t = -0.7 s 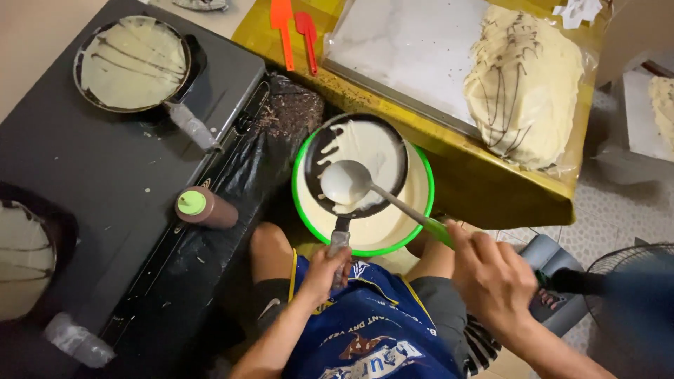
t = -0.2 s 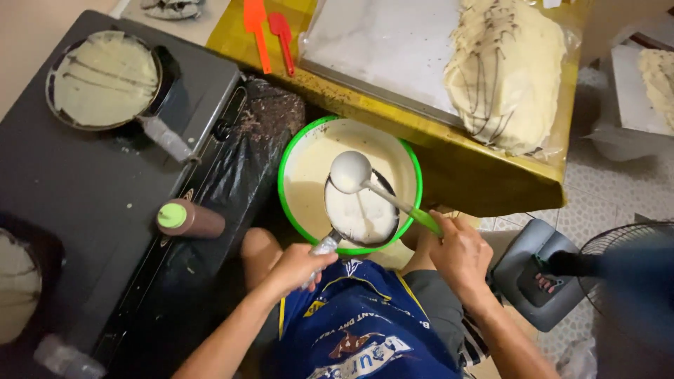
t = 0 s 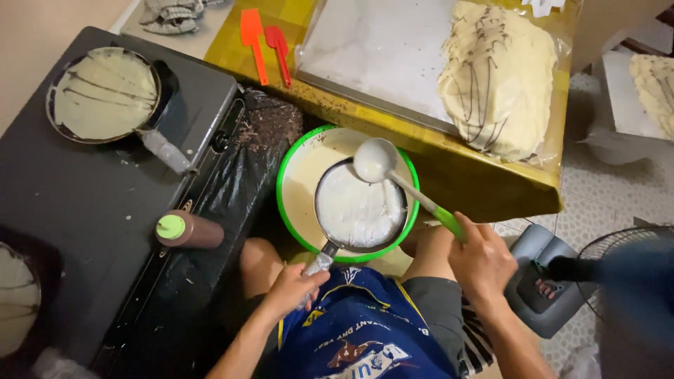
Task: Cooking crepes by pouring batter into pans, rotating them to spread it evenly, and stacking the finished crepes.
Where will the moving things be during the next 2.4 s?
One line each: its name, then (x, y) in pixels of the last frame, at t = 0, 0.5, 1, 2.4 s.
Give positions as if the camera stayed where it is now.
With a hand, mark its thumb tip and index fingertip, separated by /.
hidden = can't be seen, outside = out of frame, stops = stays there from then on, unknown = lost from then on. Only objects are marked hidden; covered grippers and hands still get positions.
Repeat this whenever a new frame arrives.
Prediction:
small black frying pan with plain batter: (360, 207) (345, 206) (345, 198) (101, 74)
ladle with green handle: (404, 185) (409, 183) (381, 236) (339, 219)
frying pan with chocolate-drizzled crepe: (105, 96) (105, 96) (105, 96) (243, 8)
left hand: (325, 275)/(321, 282) (313, 271)/(297, 277) (287, 247)/(275, 248) (162, 130)/(180, 144)
right hand: (461, 235)/(460, 214) (458, 235)/(463, 215) (410, 253)/(409, 247) (319, 114)/(299, 113)

